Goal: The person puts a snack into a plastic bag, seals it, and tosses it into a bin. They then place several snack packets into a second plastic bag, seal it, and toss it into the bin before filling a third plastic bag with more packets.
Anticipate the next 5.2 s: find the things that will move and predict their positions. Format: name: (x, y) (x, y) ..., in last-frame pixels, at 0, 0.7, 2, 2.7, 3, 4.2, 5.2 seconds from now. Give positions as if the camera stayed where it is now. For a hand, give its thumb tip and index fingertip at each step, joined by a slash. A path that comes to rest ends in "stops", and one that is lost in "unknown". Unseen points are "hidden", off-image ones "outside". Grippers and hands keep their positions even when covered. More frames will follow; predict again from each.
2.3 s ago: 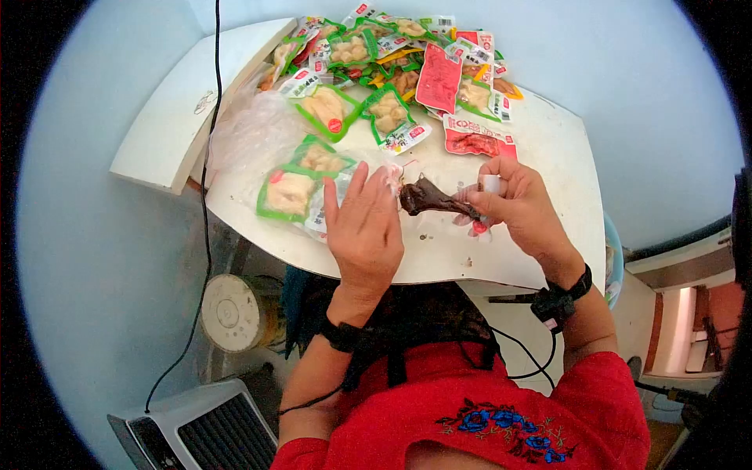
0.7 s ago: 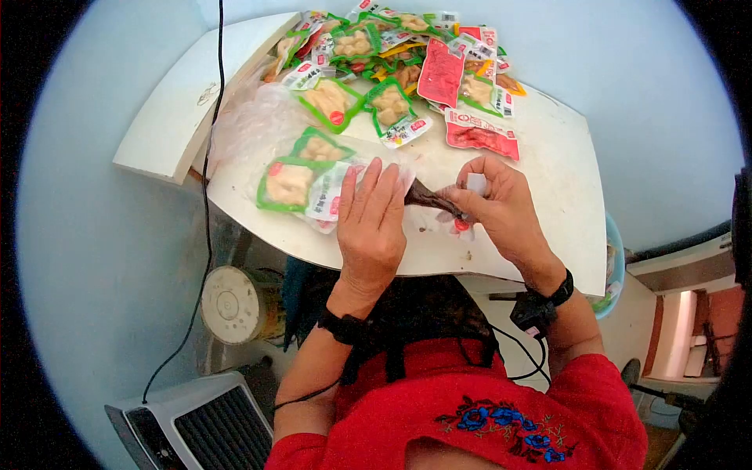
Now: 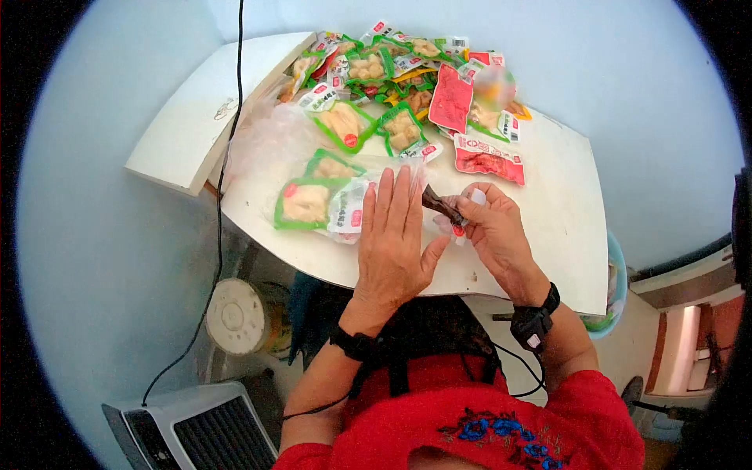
dark drumstick snack packet: (435, 202) (382, 182) (373, 210) (356, 183) (360, 180) (372, 177) (538, 170)
clear zip bag of snacks: (347, 197) (342, 193) (346, 205) (348, 206) (358, 206) (368, 199) (508, 159)
left hand: (444, 236)/(417, 178) (429, 233)/(425, 188) (419, 228)/(432, 202) (425, 247)/(445, 223) (424, 244)/(445, 224) (382, 274)/(386, 264) (373, 139)/(369, 100)
right hand: (461, 196)/(463, 191) (422, 193)/(408, 170) (437, 220)/(419, 194) (406, 188)/(399, 183) (405, 181)/(401, 186) (442, 186)/(425, 180) (549, 97)/(544, 102)

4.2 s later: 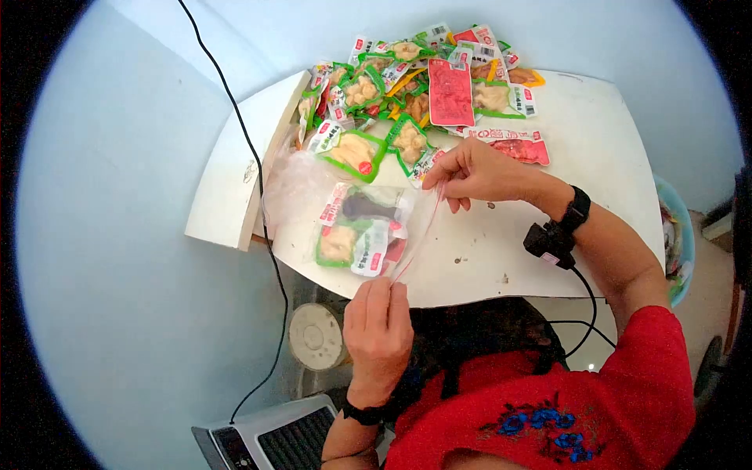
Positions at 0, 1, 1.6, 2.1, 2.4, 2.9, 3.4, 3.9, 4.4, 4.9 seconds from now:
dark drumstick snack packet: (371, 209) (494, 180) (495, 181) (505, 178) (508, 186) (510, 181) (494, 197) (470, 231) hidden hidden
clear zip bag of snacks: (372, 230) (445, 183) (457, 174) (476, 175) (479, 180) (460, 180) (448, 196) (459, 220) (474, 236) (466, 233)
left hand: (398, 296)/(398, 287) (307, 214)/(290, 186) (411, 190)/(381, 120) (419, 138)/(408, 132) (425, 149)/(413, 146) (363, 185)/(345, 182) (383, 167)/(365, 147) (414, 208)/(403, 205) (422, 204)/(412, 207) (446, 220)/(454, 215)
right hand: (447, 197)/(430, 194) (486, 82)/(486, 89) (491, 89)/(493, 99) (498, 87)/(493, 92) (500, 89)/(486, 92) (491, 102)/(485, 113) (477, 112)/(472, 124) (507, 141)/(497, 142) (494, 287)/(474, 248) (502, 253)/(513, 152)

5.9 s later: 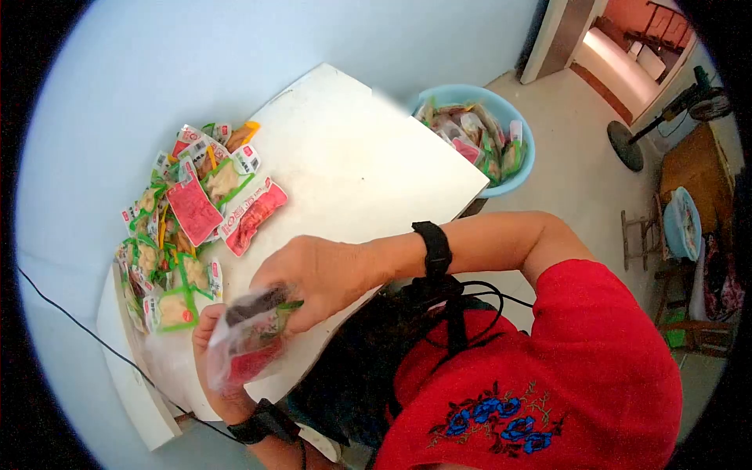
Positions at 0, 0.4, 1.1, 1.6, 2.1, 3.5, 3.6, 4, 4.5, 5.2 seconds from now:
dark drumstick snack packet: (253, 307) (270, 239) hidden hidden hidden hidden hidden hidden hidden hidden
clear zip bag of snacks: (249, 336) (276, 305) (305, 265) (463, 107) (471, 148) hidden hidden hidden hidden hidden
clear zip bag: hidden hidden hidden hidden hidden hidden hidden hidden (158, 373) (168, 336)
left hand: (228, 322)/(225, 309) (234, 339)/(227, 308) (269, 297)/(283, 250) (338, 284)/(329, 257) (306, 299)/(305, 290) (238, 340)/(233, 333) (218, 359)/(212, 353) (201, 389)/(195, 384) (202, 388)/(197, 383) (167, 392)/(175, 358)
right hand: (296, 332)/(268, 302) (293, 298)/(286, 273) (412, 329)/(309, 228) (498, 109)/(479, 86) (491, 169)/(472, 150) (373, 89)/(370, 81) (256, 161)/(256, 149) (186, 364)/(168, 346) (150, 323)/(152, 321) (150, 258)/(160, 265)

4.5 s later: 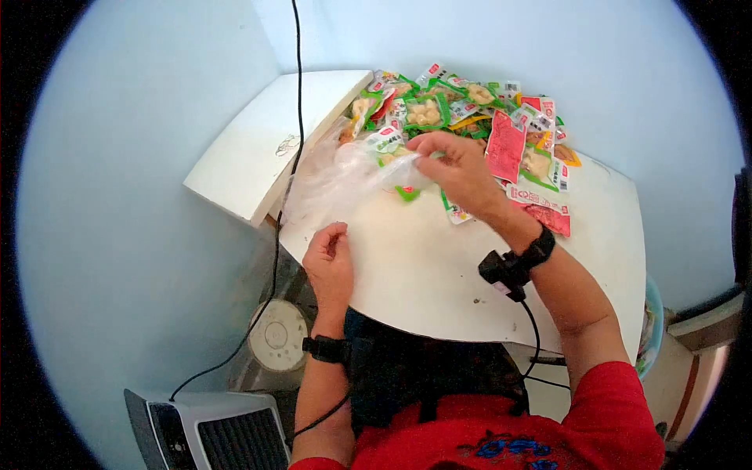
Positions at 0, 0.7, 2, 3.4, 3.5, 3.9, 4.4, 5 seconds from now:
clear zip bag: (353, 186) (439, 195) (421, 221) (382, 239) (380, 239) (384, 229) (387, 232) (388, 226)
green packet of round pieces: (454, 207) (454, 207) (454, 207) (454, 207) (454, 207) (454, 207) (454, 207) (458, 184)
left hand: (343, 237)/(343, 228) (377, 220)/(404, 208) (356, 258)/(364, 259) (433, 247)/(423, 247) (427, 246)/(418, 244) (418, 231)/(413, 229) (419, 245)/(421, 233) (410, 267)/(418, 222)
right hand: (418, 160)/(420, 161) (499, 142)/(497, 156) (479, 147)/(477, 160) (440, 214)/(443, 218) (442, 222)/(443, 222) (455, 213)/(457, 195) (441, 240)/(410, 221) (468, 194)/(479, 192)

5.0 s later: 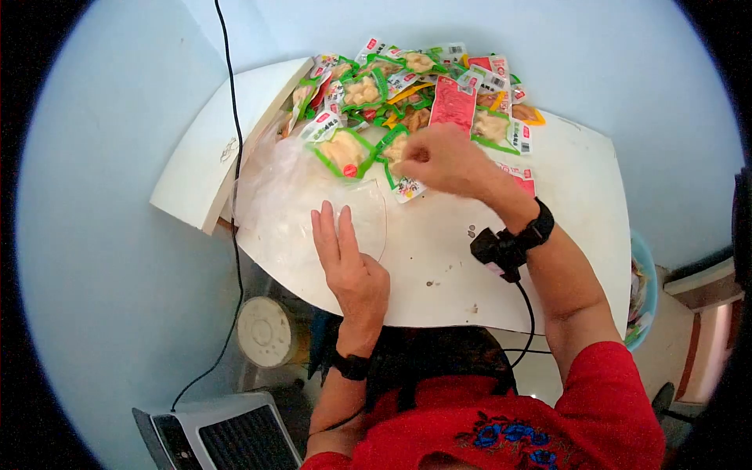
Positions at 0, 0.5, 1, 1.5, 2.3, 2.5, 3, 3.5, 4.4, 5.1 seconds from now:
clear zip bag: (317, 217) (310, 223) (305, 232) (320, 229) (329, 233) (333, 231) (332, 231) (326, 233) (324, 229) (337, 225)
green packet of round pieces: (399, 161) (406, 150) (401, 220) (329, 229) (313, 239) stops
red and white meat packet: (515, 180) (515, 180) (515, 180) (515, 180) (515, 180) (515, 180) (494, 185) (442, 239) (326, 208) (328, 201)
left hand: (349, 256)/(346, 209) (353, 257)/(346, 206) (362, 261)/(349, 207) (379, 261)/(372, 212) (381, 263)/(375, 211) (380, 263)/(376, 212) (375, 268)/(377, 212) (380, 267)/(379, 212) (380, 264)/(379, 212) (382, 266)/(385, 213)
right hand: (403, 171)/(419, 167) (424, 137)/(436, 134) (435, 192)/(426, 191) (364, 213)/(353, 217) (347, 242)/(345, 234) (371, 241)/(371, 240) (516, 193)/(535, 171) (495, 221)/(499, 213) (375, 208)/(364, 206) (389, 207)/(392, 215)

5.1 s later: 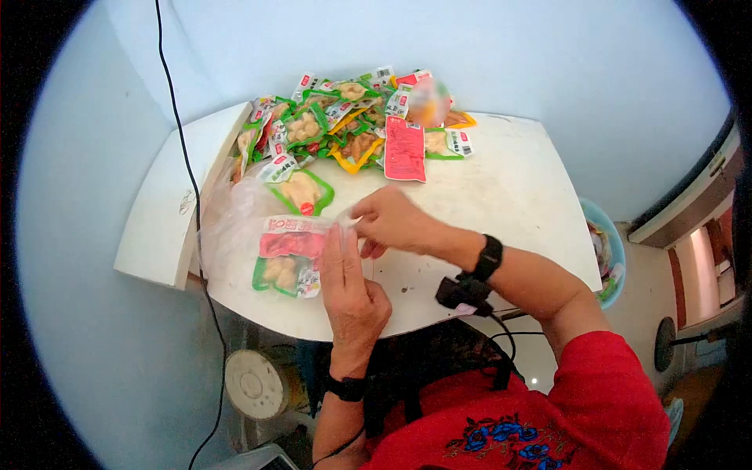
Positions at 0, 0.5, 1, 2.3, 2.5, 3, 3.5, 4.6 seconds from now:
clear zip bag: (308, 253) (309, 252) (311, 253) (298, 267) (293, 268) (286, 271) (293, 265) (296, 263)
green packet of pale strips: (443, 143) (441, 142) (469, 155) (320, 252) (292, 262) (284, 272) (277, 273) (277, 273)
yellow snack packet: (357, 148) (357, 148) (357, 148) (357, 148) (357, 148) (357, 148) (357, 148) (363, 178)
left hand: (357, 282)/(350, 231) (355, 280)/(352, 231) (356, 278)/(356, 235) (369, 282)/(351, 236) (393, 286)/(348, 239) (387, 285)/(343, 239) (381, 283)/(346, 241) (365, 273)/(346, 241)
right hand: (351, 227)/(355, 235) (450, 153)/(447, 120) (489, 155)/(486, 147) (369, 248)/(353, 234) (338, 246)/(322, 244) (334, 265)/(332, 257) (329, 276)/(331, 273) (389, 195)/(372, 194)

